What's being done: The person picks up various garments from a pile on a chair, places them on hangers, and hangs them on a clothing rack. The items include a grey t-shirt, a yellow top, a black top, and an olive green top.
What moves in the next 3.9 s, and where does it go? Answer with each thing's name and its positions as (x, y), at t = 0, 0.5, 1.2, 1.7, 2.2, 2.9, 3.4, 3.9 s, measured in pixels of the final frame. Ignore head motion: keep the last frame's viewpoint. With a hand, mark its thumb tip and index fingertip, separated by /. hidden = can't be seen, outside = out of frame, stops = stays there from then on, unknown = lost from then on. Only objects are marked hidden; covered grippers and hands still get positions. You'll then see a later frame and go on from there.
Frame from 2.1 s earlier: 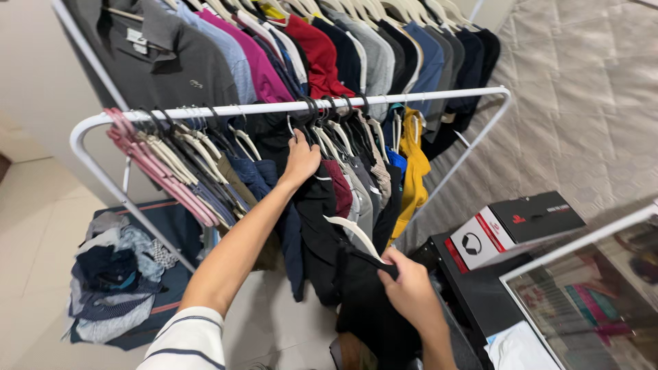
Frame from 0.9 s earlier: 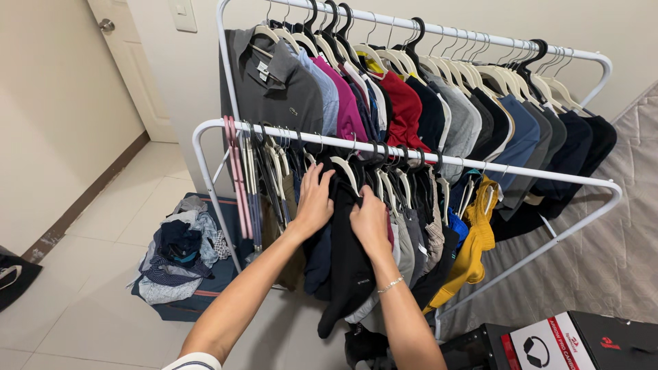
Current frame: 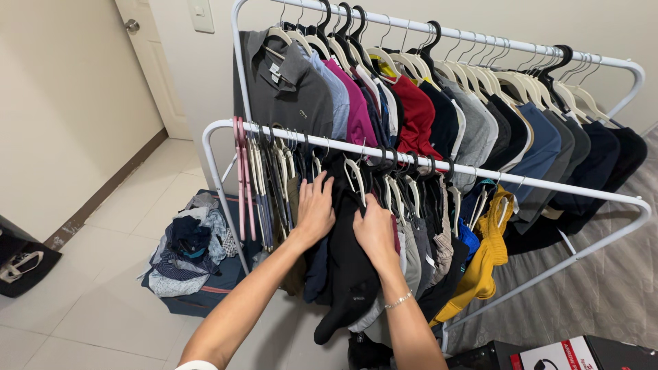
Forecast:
black shorts with small logo on a hanger: (352, 262) (341, 263) (336, 251) (336, 251) hidden hidden hidden hidden
left hand: (326, 208)/(328, 177) (328, 206)/(330, 178) (311, 240)/(304, 215) (122, 310)/(107, 285) outside outside unknown
right hand: (358, 209)/(365, 196) (335, 205)/(342, 197) (336, 228)/(346, 206) (174, 292)/(170, 272) outside outside unknown

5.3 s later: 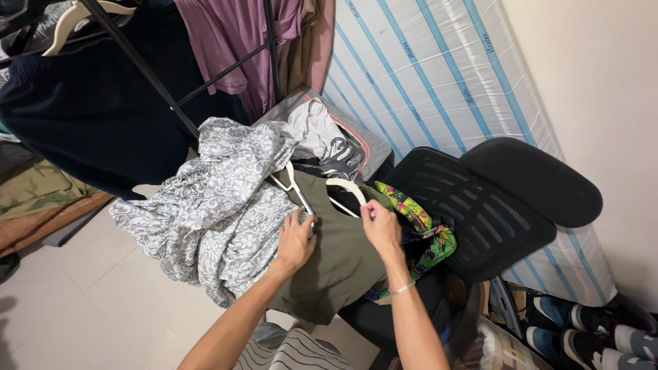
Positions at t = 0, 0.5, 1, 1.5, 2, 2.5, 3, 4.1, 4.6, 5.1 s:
olive green top on a hanger: (334, 252) (347, 248) (398, 253) (463, 235) (254, 195) outside outside outside outside outside
left hand: (314, 238)/(314, 219) (307, 222)/(303, 204) (309, 225)/(306, 203) (378, 314)/(391, 292) outside/(248, 349) outside unknown
right hand: (363, 207)/(367, 210) (411, 219)/(416, 223) (557, 253)/(563, 265) (644, 231)/(635, 245) (382, 201)/(388, 204) outside outside outside outside outside

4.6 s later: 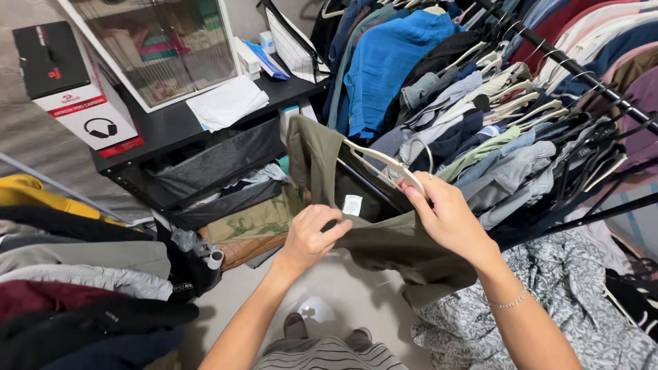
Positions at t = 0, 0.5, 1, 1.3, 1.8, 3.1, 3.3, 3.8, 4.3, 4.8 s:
olive green top on a hanger: (386, 231) (386, 234) (372, 227) (382, 215) (447, 126) outside outside outside outside outside
left hand: (337, 231)/(346, 222) (393, 213)/(382, 172) (388, 158)/(426, 147) (365, 144)/(360, 111) (365, 189)/(366, 184) unknown
right hand: (408, 189)/(402, 183) (413, 192)/(408, 189) (406, 194)/(404, 194) (413, 177)/(407, 185) (525, 46)/(514, 57) outside outside outside outside outside

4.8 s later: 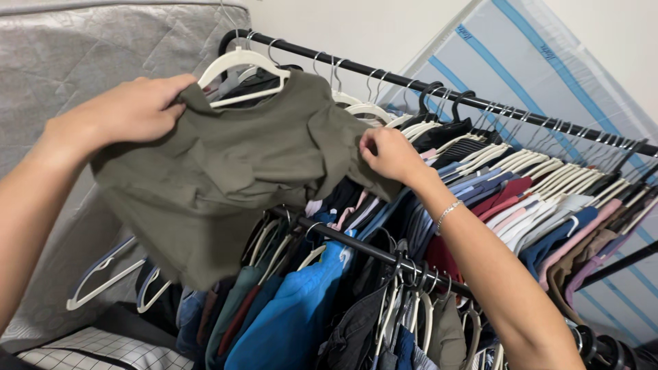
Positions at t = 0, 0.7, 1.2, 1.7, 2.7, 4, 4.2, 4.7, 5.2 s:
olive green top on a hanger: (242, 170) (234, 170) (276, 167) (303, 157) (333, 164) (338, 151) (337, 144) (329, 150) (328, 143)
left hand: (185, 110)/(203, 95) (213, 93)/(206, 87) (274, 99)/(265, 92) (320, 101)/(318, 95) (376, 130)/(376, 131) (334, 216)/(340, 200) (353, 196)/(352, 189) (344, 207)/(341, 205) (347, 186)/(345, 185)
right hand: (364, 151)/(365, 148) (366, 140)/(374, 123) (377, 138)/(383, 140) (378, 128)/(383, 122) (378, 143)/(384, 135) (357, 172)/(364, 171) stops

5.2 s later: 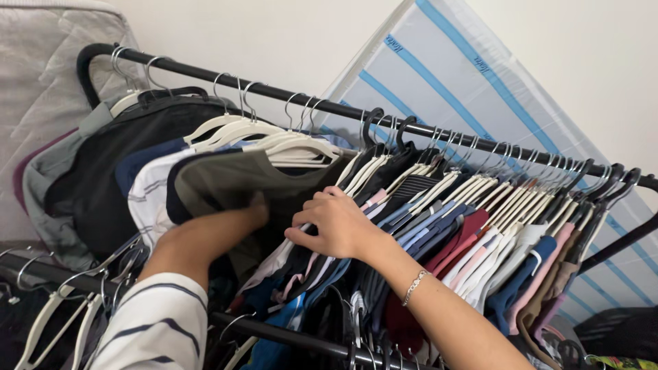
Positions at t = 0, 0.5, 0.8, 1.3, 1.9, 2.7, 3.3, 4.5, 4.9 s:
olive green top on a hanger: (252, 190) (239, 200) (236, 205) (236, 205) (236, 205) hidden hidden hidden hidden
left hand: (288, 225)/(285, 223) (289, 249)/(288, 249) (294, 249)/(294, 251) (278, 193)/(281, 195) outside outside outside outside outside
right hand: (291, 239)/(298, 234) (286, 235)/(295, 230) (288, 236)/(297, 231) (305, 251)/(292, 207) outside outside outside outside outside

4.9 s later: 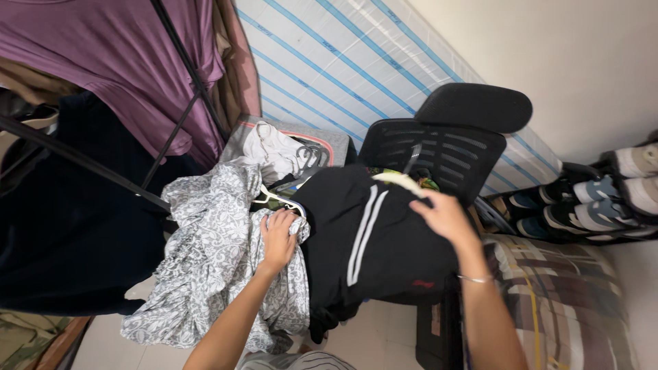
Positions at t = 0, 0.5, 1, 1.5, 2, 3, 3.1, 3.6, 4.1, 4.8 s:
black shorts with white drawstrings on a hanger: (375, 242) (477, 213) (320, 218) outside outside outside outside hidden hidden outside
left hand: (293, 235)/(297, 218) (315, 241)/(306, 225) (197, 224)/(197, 230) outside unknown
right hand: (414, 206)/(417, 196) (525, 221)/(533, 208) (367, 220)/(373, 209) outside outside outside outside unknown

